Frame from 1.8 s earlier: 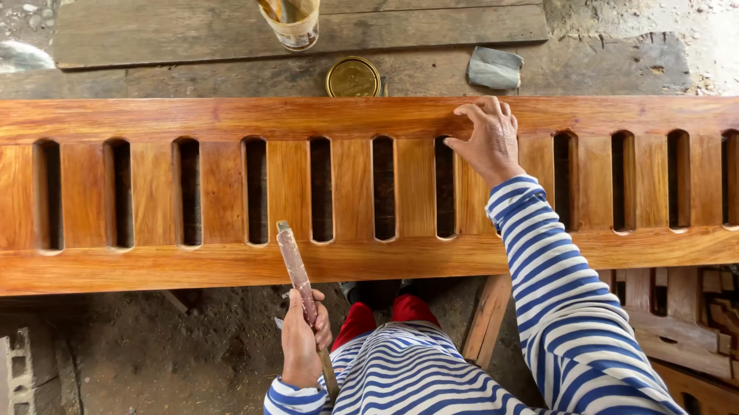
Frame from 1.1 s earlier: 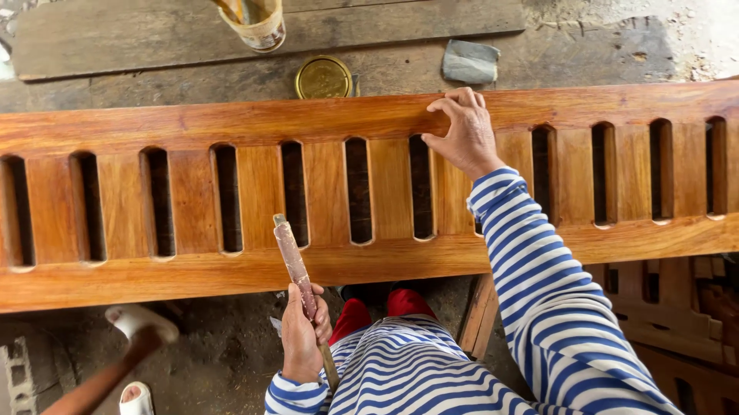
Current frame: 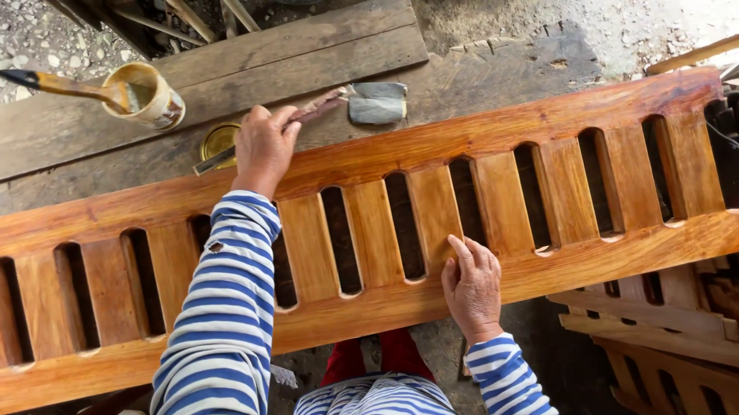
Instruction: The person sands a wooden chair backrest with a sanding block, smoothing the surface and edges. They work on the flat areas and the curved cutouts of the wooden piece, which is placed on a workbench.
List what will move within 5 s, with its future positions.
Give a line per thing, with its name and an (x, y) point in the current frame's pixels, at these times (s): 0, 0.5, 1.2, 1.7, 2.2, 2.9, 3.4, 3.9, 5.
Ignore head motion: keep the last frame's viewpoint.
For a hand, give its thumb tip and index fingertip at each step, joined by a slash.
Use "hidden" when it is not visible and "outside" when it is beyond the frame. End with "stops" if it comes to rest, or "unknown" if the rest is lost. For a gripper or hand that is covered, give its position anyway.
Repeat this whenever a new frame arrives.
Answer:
larger gray sandpaper pad: (378, 103) (378, 103) (391, 86) (279, 259) (389, 330) (347, 339) (283, 328) (115, 380) (334, 319)
left hand: (298, 128)/(295, 113) (365, 125)/(365, 87) (387, 84)/(383, 87) (275, 261)/(285, 277) (410, 347)/(408, 328) (370, 359)/(375, 350) (306, 342)/(307, 320) (133, 371)/(125, 360) (368, 325)/(355, 306)
right hand: (451, 262)/(450, 235) (451, 260)/(453, 235) (453, 263)/(454, 237) (454, 266)/(454, 239) (459, 262)/(457, 237) (464, 267)/(462, 242) (463, 271)/(462, 242) (468, 268)/(464, 240) (528, 247)/(539, 216)

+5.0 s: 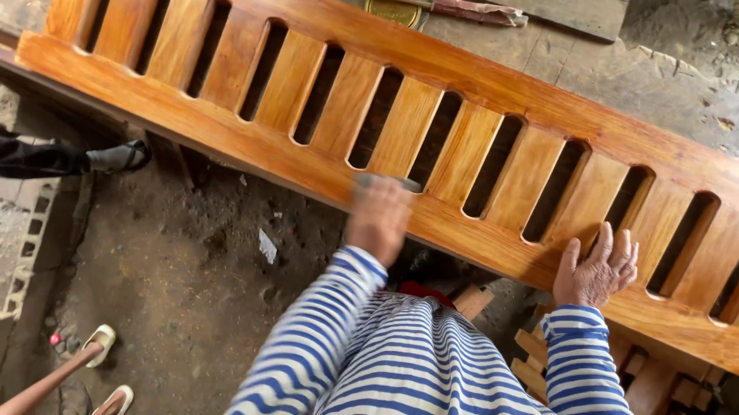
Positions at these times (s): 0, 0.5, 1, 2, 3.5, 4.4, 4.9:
larger gray sandpaper pad: (383, 190) (419, 201) (337, 109) (337, 98) (331, 85) (386, 82) (393, 108)
small gray sandpaper piece: hidden hidden outside outside outside (201, 130) (189, 93)
left hand: (408, 212)/(408, 190) (418, 185)/(422, 190) (102, 65)/(117, 64) outside outside/(22, 2) (215, 148)/(220, 135) (228, 118)/(221, 120)
right hand: (575, 244)/(604, 225) (423, 196)/(427, 190) (339, 92)/(350, 113) (340, 78)/(350, 100) (338, 67)/(345, 91) (397, 82)/(398, 89) (414, 99)/(407, 111)

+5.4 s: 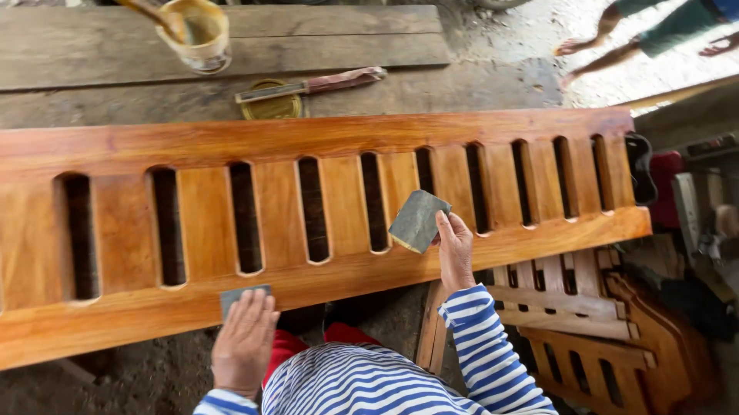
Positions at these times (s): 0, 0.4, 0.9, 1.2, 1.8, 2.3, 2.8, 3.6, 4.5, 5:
larger gray sandpaper pad: (419, 221) (434, 247) (405, 249) (408, 248) (360, 244) (346, 236) (350, 234) (355, 234) (359, 235) (352, 234)
small gray sandpaper piece: (245, 303) (376, 265) (163, 316) (322, 291) (227, 294) outside outside outside outside outside
left hand: (274, 320)/(272, 299) (399, 290)/(400, 276) (194, 319)/(189, 305) (349, 310)/(345, 296) (254, 311)/(259, 289) outside outside outside (16, 354)/outside outside
right hand: (441, 213)/(434, 224) (455, 241)/(451, 245) (421, 241)/(426, 250) (422, 242)/(429, 250) (371, 237)/(364, 225) (351, 228)/(353, 223) (354, 221)/(360, 223) (358, 216)/(366, 223) (361, 217)/(368, 223) (356, 216)/(363, 225)

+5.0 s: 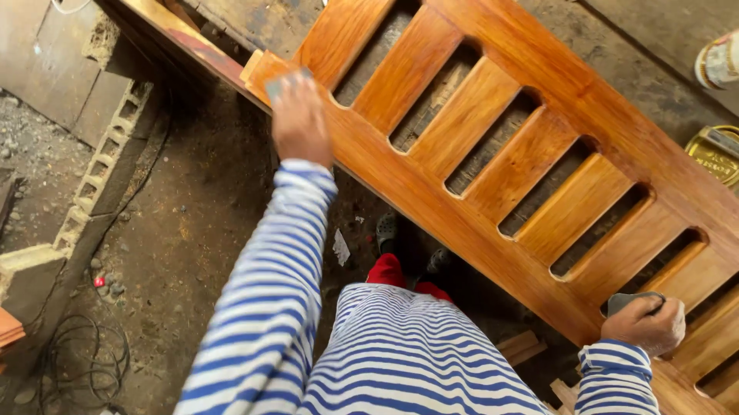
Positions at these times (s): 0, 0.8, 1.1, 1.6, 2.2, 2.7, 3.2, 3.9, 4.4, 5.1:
larger gray sandpaper pad: (630, 305) (625, 300) (627, 301) (627, 301) (626, 300) (627, 303) (579, 244) (533, 166) (540, 163) (542, 160)
small gray sandpaper piece: (289, 86) (380, 157) (482, 233) (478, 234) (508, 236) (488, 243) (389, 165) (272, 89) (304, 89) (285, 70)
left hand: (314, 109)/(308, 78) (400, 180)/(399, 151) (483, 262)/(500, 256) (493, 269)/(500, 251) (513, 232)/(501, 232) (515, 225)/(489, 216) (382, 122)/(374, 124) (244, 53)/(245, 44) (281, 46)/(282, 38) (267, 23)/(265, 31)
right hand: (660, 301)/(653, 310) (651, 297)/(646, 303) (656, 299)/(648, 302) (656, 297)/(648, 303) (653, 297)/(646, 304) (654, 296)/(648, 299) (612, 228)/(598, 231) (549, 125)/(559, 153) (560, 125)/(564, 158) (565, 123)/(567, 159)

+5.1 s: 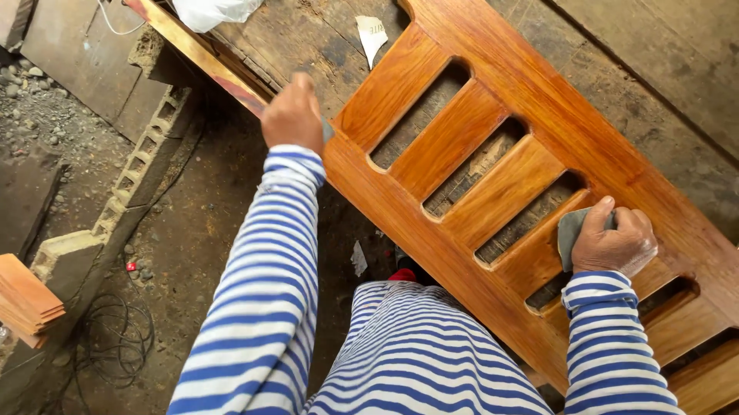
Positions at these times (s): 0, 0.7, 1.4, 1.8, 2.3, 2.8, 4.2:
larger gray sandpaper pad: (581, 235) (588, 231) (584, 228) (579, 223) (578, 221) (581, 222) (599, 227)
small gray sandpaper piece: (326, 130) (328, 147) (365, 178) (365, 180) (365, 183) hidden (386, 233)
left hand: (311, 85)/(309, 93) (307, 113)/(311, 99) (342, 146)/(352, 150) (471, 251)/(479, 248) (348, 151)/(347, 150) (443, 231)/(454, 225) (378, 196)/(385, 206)
right hand: (610, 201)/(608, 240) (619, 199)/(616, 235) (616, 197)/(612, 225) (613, 193)/(608, 225) (614, 192)/(608, 219) (614, 192)/(609, 225) (631, 195)/(625, 236)

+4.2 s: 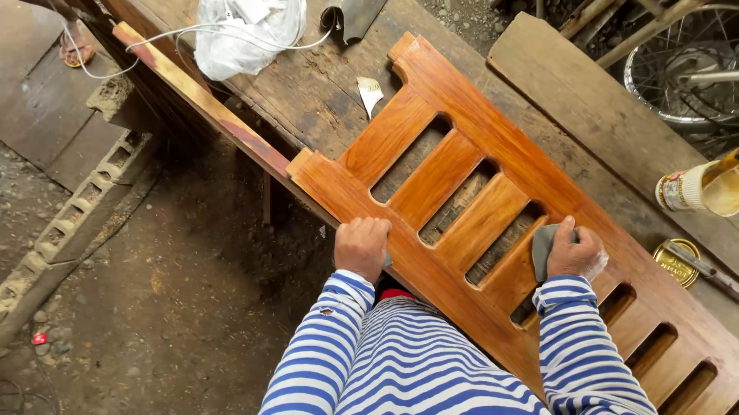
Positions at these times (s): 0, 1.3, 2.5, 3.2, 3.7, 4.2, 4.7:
larger gray sandpaper pad: (551, 249) (581, 157) stops
small gray sandpaper piece: (386, 258) (414, 234) (405, 242) (403, 266) (342, 198) (301, 155) (321, 166)
left hand: (377, 224)/(384, 233) (331, 235)/(334, 230) (220, 263)/(224, 261) (239, 223)/(246, 222) (235, 226)/(240, 225) (230, 231)/(236, 229) (237, 214)/(240, 209)
right hand: (572, 220)/(573, 253) (416, 228)/(413, 225) (396, 235)/(415, 236) (408, 254)/(414, 272) (343, 185)/(352, 201) (304, 143)/(312, 153) (323, 155)/(333, 165)

